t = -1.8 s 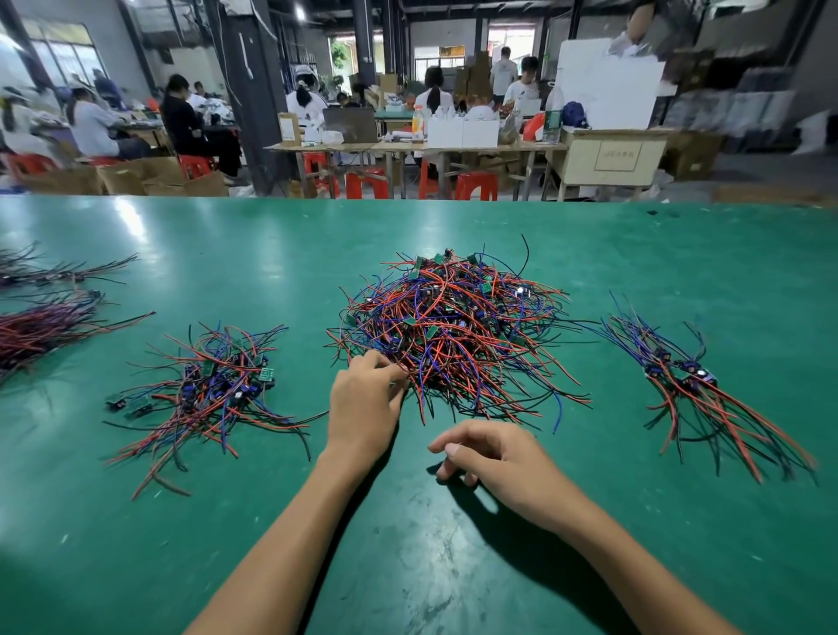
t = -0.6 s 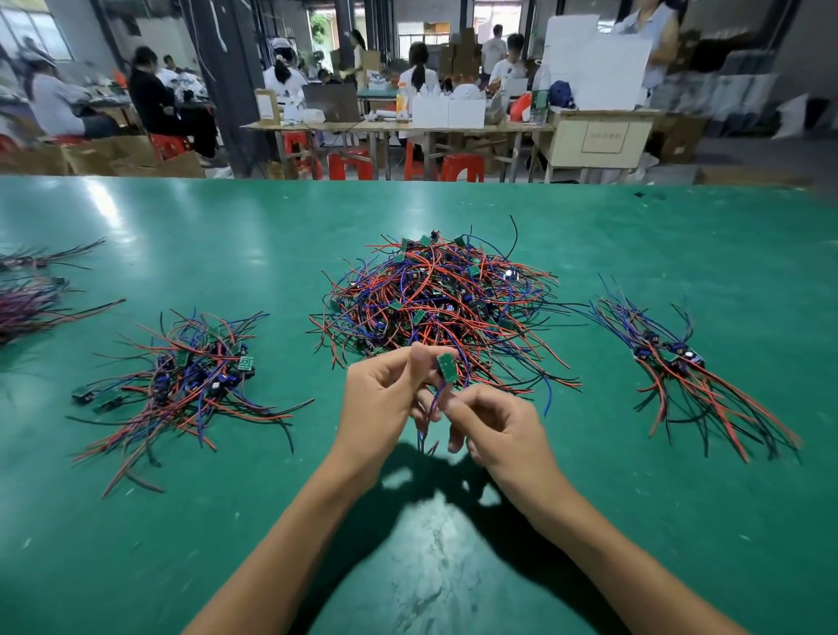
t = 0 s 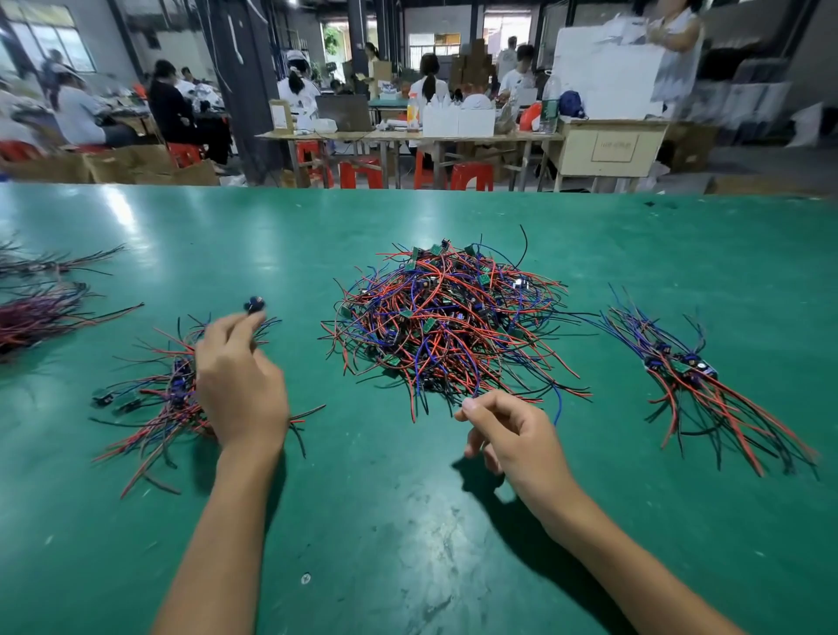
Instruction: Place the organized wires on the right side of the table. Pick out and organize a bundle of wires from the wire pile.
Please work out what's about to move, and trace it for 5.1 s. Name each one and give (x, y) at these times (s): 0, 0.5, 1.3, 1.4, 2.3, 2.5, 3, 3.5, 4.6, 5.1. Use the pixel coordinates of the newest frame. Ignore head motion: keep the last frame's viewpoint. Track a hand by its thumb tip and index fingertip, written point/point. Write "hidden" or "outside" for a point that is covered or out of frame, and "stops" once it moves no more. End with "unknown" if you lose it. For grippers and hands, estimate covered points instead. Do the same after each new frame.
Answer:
small green circuit board with wires: hidden hidden (437, 372) (437, 386) (492, 378) (494, 380) (470, 417) (464, 427) (470, 448) (448, 369)
left hand: (248, 350)/(254, 320) (403, 369)/(400, 347) (463, 377)/(436, 366) (477, 384)/(459, 368) (468, 379)/(472, 379) (469, 388)/(471, 385) (479, 396)/(469, 358) (481, 396)/(490, 401) (505, 437)/(500, 455) (443, 346)/(461, 342)
right hand: (466, 399)/(460, 422) (460, 404)/(457, 423) (459, 400)/(441, 419) (475, 386)/(448, 403) (514, 361)/(509, 369) (512, 366)/(511, 365) (488, 384)/(478, 386) (492, 385)/(480, 381) (556, 369)/(549, 369) (438, 428)/(452, 398)

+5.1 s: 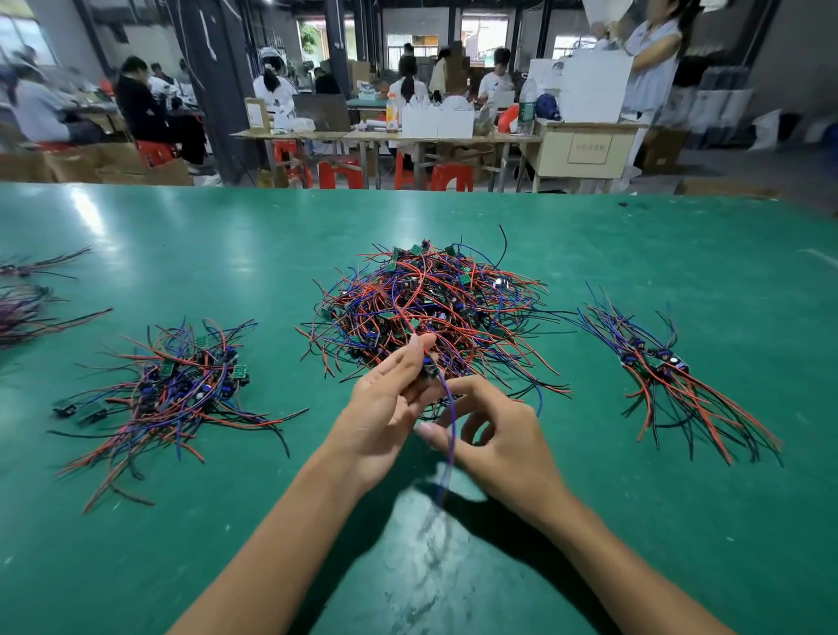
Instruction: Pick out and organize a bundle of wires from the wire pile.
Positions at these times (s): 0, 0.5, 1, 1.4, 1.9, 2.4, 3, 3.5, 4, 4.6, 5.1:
small green circuit board with wires: (429, 368) (489, 375) (512, 380) (481, 429) (471, 434) (474, 444) (458, 431) (482, 398) (474, 368) (542, 370) hidden
left hand: (424, 345)/(442, 341) (467, 371)/(471, 364) (455, 377)/(464, 363) (482, 409)/(488, 405) (475, 418)/(487, 426) (485, 426)/(484, 440) (477, 417)/(479, 428) (459, 407)/(471, 409) (449, 396)/(460, 376) (452, 372)/(464, 366) (436, 401)/(444, 388)
right hand: (420, 427)/(434, 397) (500, 354)/(500, 366) (518, 347)/(503, 350) (478, 383)/(472, 392) (472, 387)/(442, 399) (503, 376)/(476, 387) (522, 350)/(478, 365) (514, 355)/(500, 360) (521, 351)/(514, 347) (568, 321)/(549, 334) (612, 321)/(643, 308)

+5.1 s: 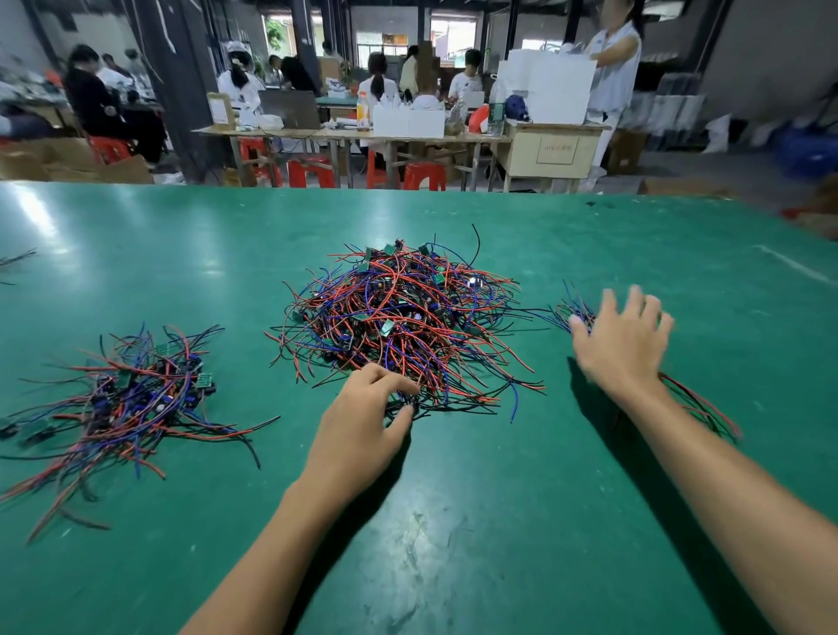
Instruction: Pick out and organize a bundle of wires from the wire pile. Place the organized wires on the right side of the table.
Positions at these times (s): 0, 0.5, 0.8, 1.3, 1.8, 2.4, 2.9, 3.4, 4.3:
loose black wire: hidden hidden hidden hidden (454, 422) (471, 425) (255, 291) outside outside
left hand: (411, 403)/(419, 390) (424, 407)/(428, 389) (419, 375)/(417, 373) (314, 337)/(311, 336) (427, 393)/(425, 390) (454, 404)/(458, 402) (288, 323)/(300, 317) (339, 357)/(340, 338) (437, 412)/(439, 394)
right hand: (582, 318)/(611, 304) (505, 399)/(503, 399) (511, 344)/(513, 352) (513, 406)/(544, 422) (524, 436)/(550, 442) (473, 414)/(489, 445) (450, 420)/(450, 418) (465, 407)/(471, 405) (505, 358)/(509, 361)

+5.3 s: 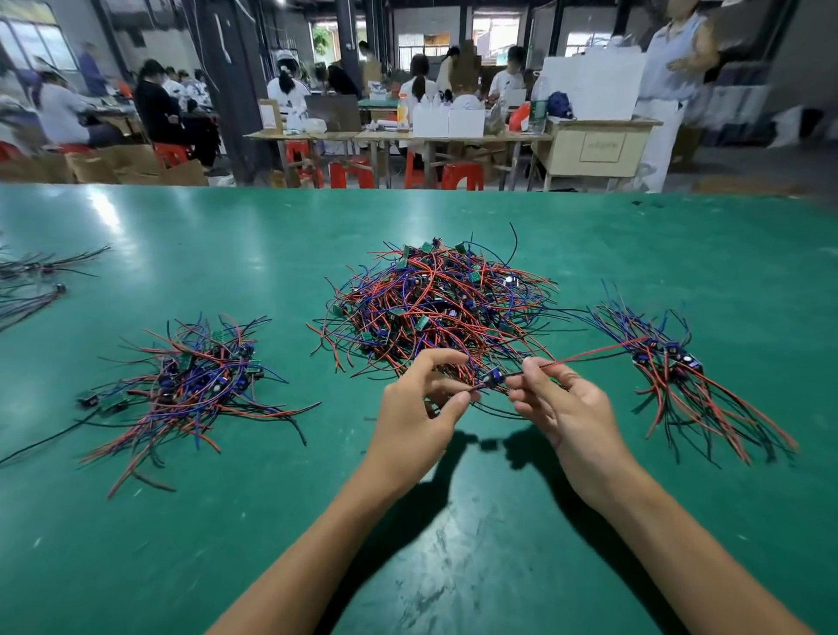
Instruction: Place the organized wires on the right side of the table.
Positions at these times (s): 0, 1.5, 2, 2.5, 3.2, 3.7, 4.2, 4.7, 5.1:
small green circuit board with wires: (494, 378) (480, 433) (466, 456) (446, 377) (498, 385) (479, 426) (482, 444) (485, 431) (499, 414)
left hand: (466, 396)/(466, 362) (496, 423)/(502, 436) (501, 436)/(495, 448) (444, 353)/(453, 352) (490, 416)/(481, 388) (484, 412)/(497, 417) (500, 425)/(507, 441) (492, 419)/(509, 432) (480, 415)/(492, 415)
right hand: (523, 363)/(521, 364) (515, 386)/(487, 393) (545, 361)/(553, 363) (443, 421)/(458, 388) (513, 360)/(496, 391) (486, 390)/(466, 389) (510, 383)/(487, 397) (559, 363)/(545, 359) (516, 368)/(490, 376)

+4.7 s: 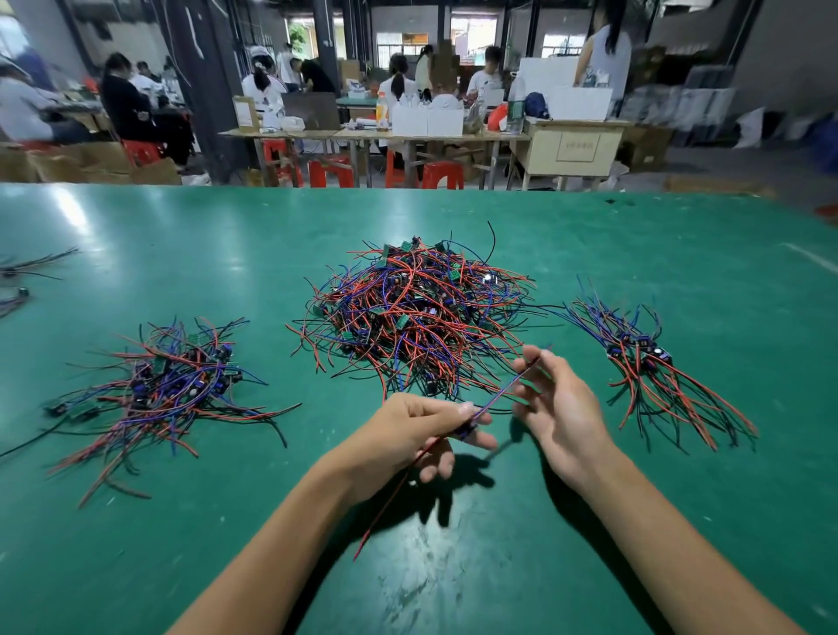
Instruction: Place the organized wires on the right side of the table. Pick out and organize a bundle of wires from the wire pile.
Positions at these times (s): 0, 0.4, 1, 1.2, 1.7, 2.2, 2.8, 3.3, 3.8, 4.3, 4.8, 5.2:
small green circuit board with wires: (465, 427) (478, 410) (490, 365) (489, 360) (498, 370) (628, 342) hidden hidden hidden hidden hidden hidden
small green circuit board with wires: hidden hidden hidden hidden hidden hidden (484, 326) (430, 339) (445, 347) (449, 348) (207, 317) (191, 361)
left hand: (471, 415)/(487, 426) (459, 411)/(471, 411) (432, 395)/(438, 383) (417, 389)/(430, 377) (439, 390)/(435, 379) (421, 366)/(423, 379) (416, 373)/(419, 384) (426, 374)/(418, 334) (431, 356)/(434, 348) (435, 355)/(441, 358) (212, 351)/(187, 325) (295, 355)/(271, 322)
right hand: (535, 358)/(522, 355) (493, 364)/(469, 372) (523, 358)/(517, 345) (523, 357)/(516, 343) (536, 342)/(527, 350) (618, 294)/(633, 302) (488, 338)/(484, 351) (517, 319)/(491, 330) (541, 300)/(505, 317) (534, 305)/(509, 311) (473, 350)/(454, 357) (458, 394)/(468, 381)

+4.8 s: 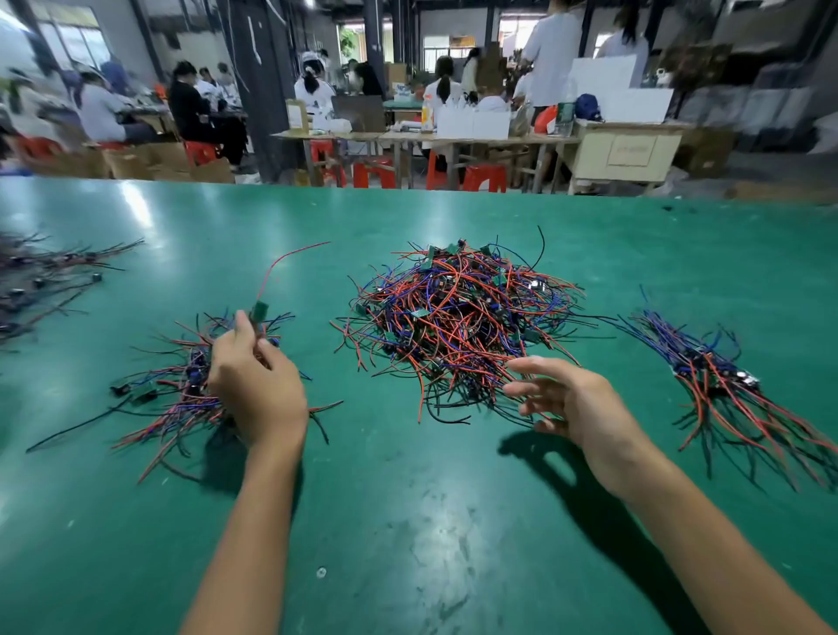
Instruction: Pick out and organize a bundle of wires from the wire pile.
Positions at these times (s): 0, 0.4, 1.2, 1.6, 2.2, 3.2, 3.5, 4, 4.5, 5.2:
small green circuit board with wires: (259, 312) (241, 355) stops
small green circuit board with wires: hidden hidden (451, 376) (472, 389) (488, 388) (486, 352) (482, 360) (334, 294) hidden hidden
loose red wire: hidden hidden hidden hidden hidden (559, 468) (557, 470) (557, 470) (582, 472) (449, 357)
left hand: (261, 345)/(240, 318) (339, 353)/(318, 320) (432, 357)/(428, 331) (511, 396)/(492, 391) (514, 415)/(490, 383) (473, 374)/(474, 336) (479, 377)/(490, 356) (344, 298)/(342, 295) (336, 363)/(309, 332) (451, 350)/(471, 361)
right hand: (522, 360)/(501, 366) (501, 404)/(513, 392) (548, 350)/(551, 349) (580, 327)/(578, 333) (501, 383)/(483, 362) (523, 358)/(513, 353) (499, 376)/(491, 366) (521, 379)/(521, 376) (573, 466)/(537, 455) (487, 395)/(493, 397)

